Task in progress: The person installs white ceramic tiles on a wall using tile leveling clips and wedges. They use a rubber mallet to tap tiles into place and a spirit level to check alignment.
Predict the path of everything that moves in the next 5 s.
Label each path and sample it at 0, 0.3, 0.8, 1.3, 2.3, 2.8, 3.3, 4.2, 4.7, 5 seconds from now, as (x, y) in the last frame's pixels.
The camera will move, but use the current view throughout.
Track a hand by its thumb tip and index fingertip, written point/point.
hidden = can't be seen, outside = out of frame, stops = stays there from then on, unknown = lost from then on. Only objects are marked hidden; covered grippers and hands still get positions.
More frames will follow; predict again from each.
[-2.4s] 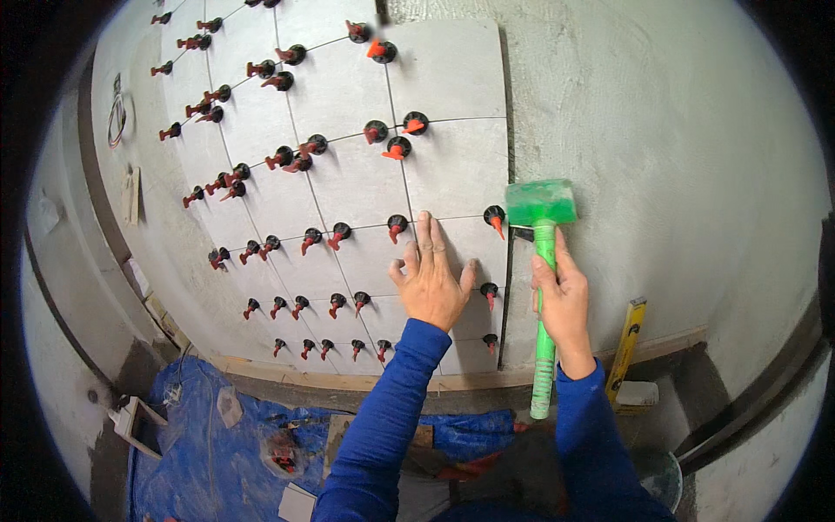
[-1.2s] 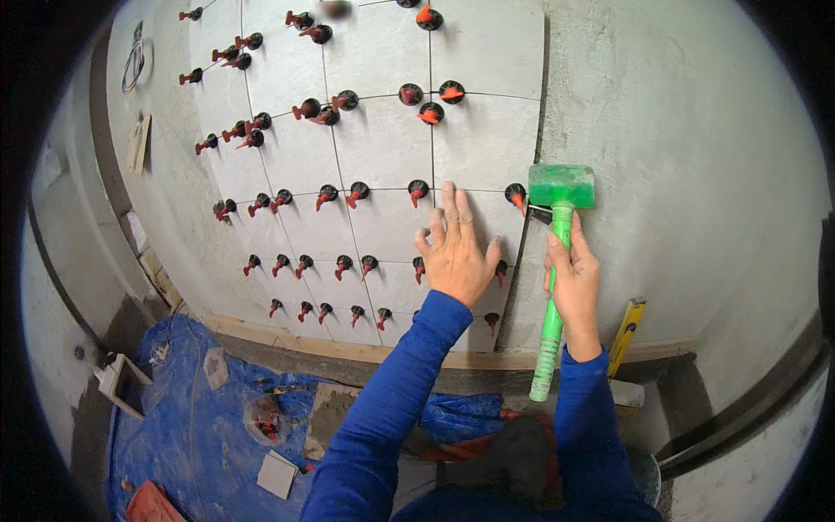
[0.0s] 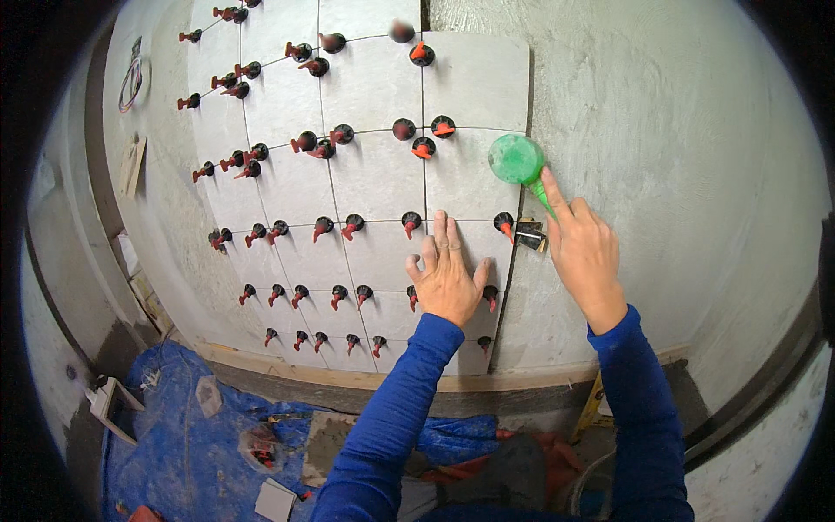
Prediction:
green rubber mallet: (528, 176) (529, 181) (553, 201) (559, 253) (544, 250) (548, 228) (522, 173) (552, 251) (592, 315) (580, 383)
left hand: (485, 263)/(446, 220) (484, 262)/(446, 220) (485, 261)/(446, 218) (489, 263)/(461, 219) (493, 263)/(463, 218) (492, 263)/(463, 219) (492, 263)/(465, 220) (489, 262)/(464, 218) (487, 262)/(462, 219) (476, 292)/(460, 245)
right hand: (552, 221)/(543, 171) (546, 227)/(545, 177) (552, 231)/(570, 187) (553, 264)/(568, 239) (540, 263)/(557, 238) (542, 253)/(560, 212) (551, 217)/(537, 167) (542, 263)/(558, 238) (579, 330)/(594, 304) (571, 386)/(573, 378)

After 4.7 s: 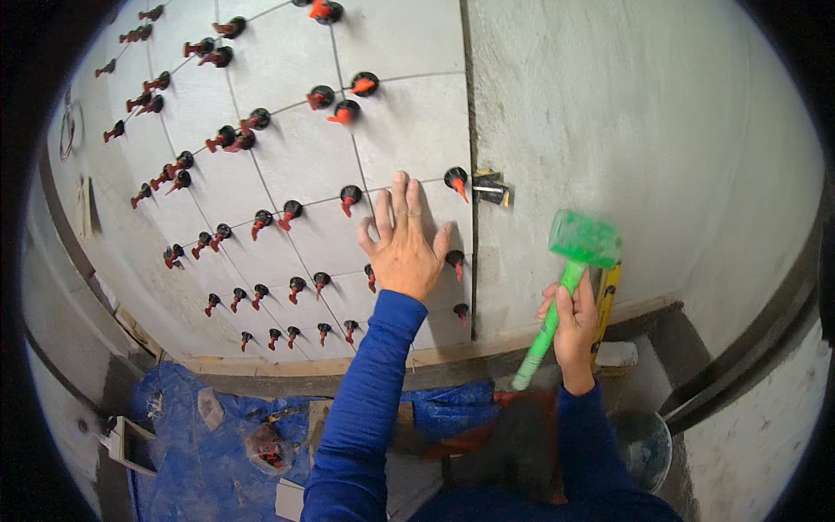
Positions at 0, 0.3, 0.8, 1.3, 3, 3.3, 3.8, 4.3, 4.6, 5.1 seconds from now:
green rubber mallet: (574, 270) (574, 336) (536, 363) stops
left hand: (447, 225)/(410, 182) (439, 260)/(411, 212) (396, 432)/(379, 412) (392, 449)/(381, 439) (466, 168)/(476, 175) (466, 165)/(476, 172) (384, 175)/(421, 202) (376, 182)/(418, 203) (378, 181)/(420, 201) (394, 212)/(430, 234)
right hand: (561, 288)/(575, 257) (562, 344)/(564, 334) (529, 367)/(531, 368) (533, 368)/(543, 365) (466, 193)/(480, 195) (465, 189)/(481, 193) (456, 185)/(480, 184) (378, 93)/(374, 76) (381, 86)/(378, 82) (399, 86)/(383, 69)

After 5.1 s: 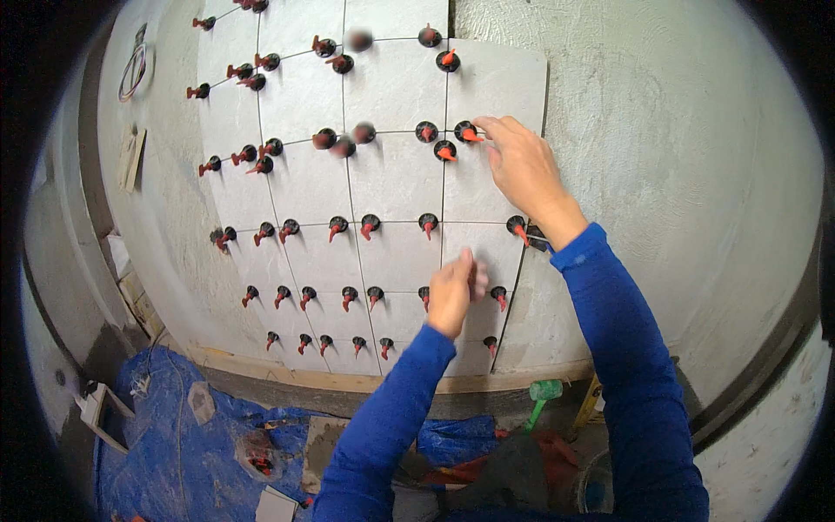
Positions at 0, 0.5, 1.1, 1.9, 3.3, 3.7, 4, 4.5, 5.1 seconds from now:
white ceramic tile with mortar backing: (497, 86) (491, 93) (489, 93) (483, 93) (483, 89) (495, 77) (532, 142) (578, 262) (602, 382)
black leveling clip with orange key: (447, 60) (447, 60) (447, 60) (447, 60) (344, 435) (374, 465) (379, 462) hidden hidden
left hand: (459, 244)/(482, 268) (414, 254)/(418, 264) (373, 368)/(375, 380) (475, 144)/(473, 109) (338, 430)/(335, 431) (368, 459)/(367, 463) (373, 461)/(372, 463) (407, 468)/(407, 472) (445, 450)/(444, 453)
right hand: (491, 141)/(481, 123) (475, 69)/(487, 40) (489, 93)/(490, 37) (485, 93)/(490, 39) (487, 79)/(493, 35) (496, 55)/(511, 27) unknown

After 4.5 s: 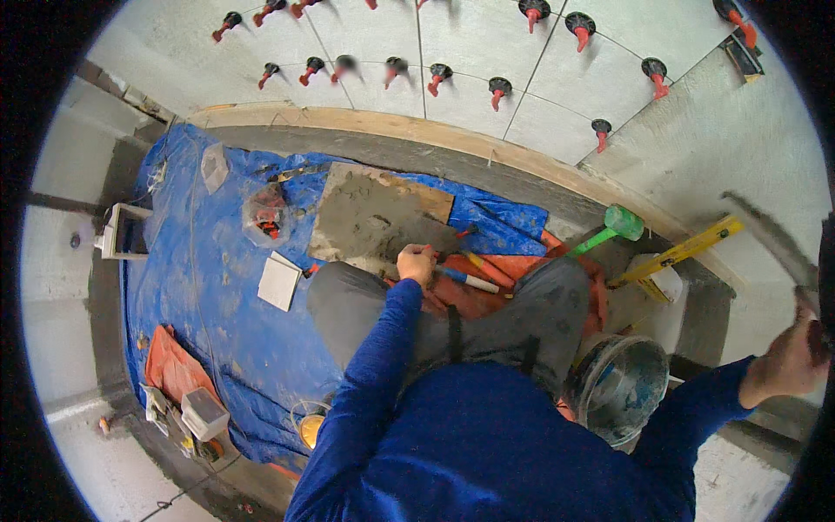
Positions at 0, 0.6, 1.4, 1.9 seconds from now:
white ceramic tile with mortar backing: (773, 136) (686, 274) (450, 243) (357, 279)
left hand: (431, 245)/(429, 248) (480, 229)/(478, 232) (310, 269)/(316, 277) (330, 296)/(337, 266)

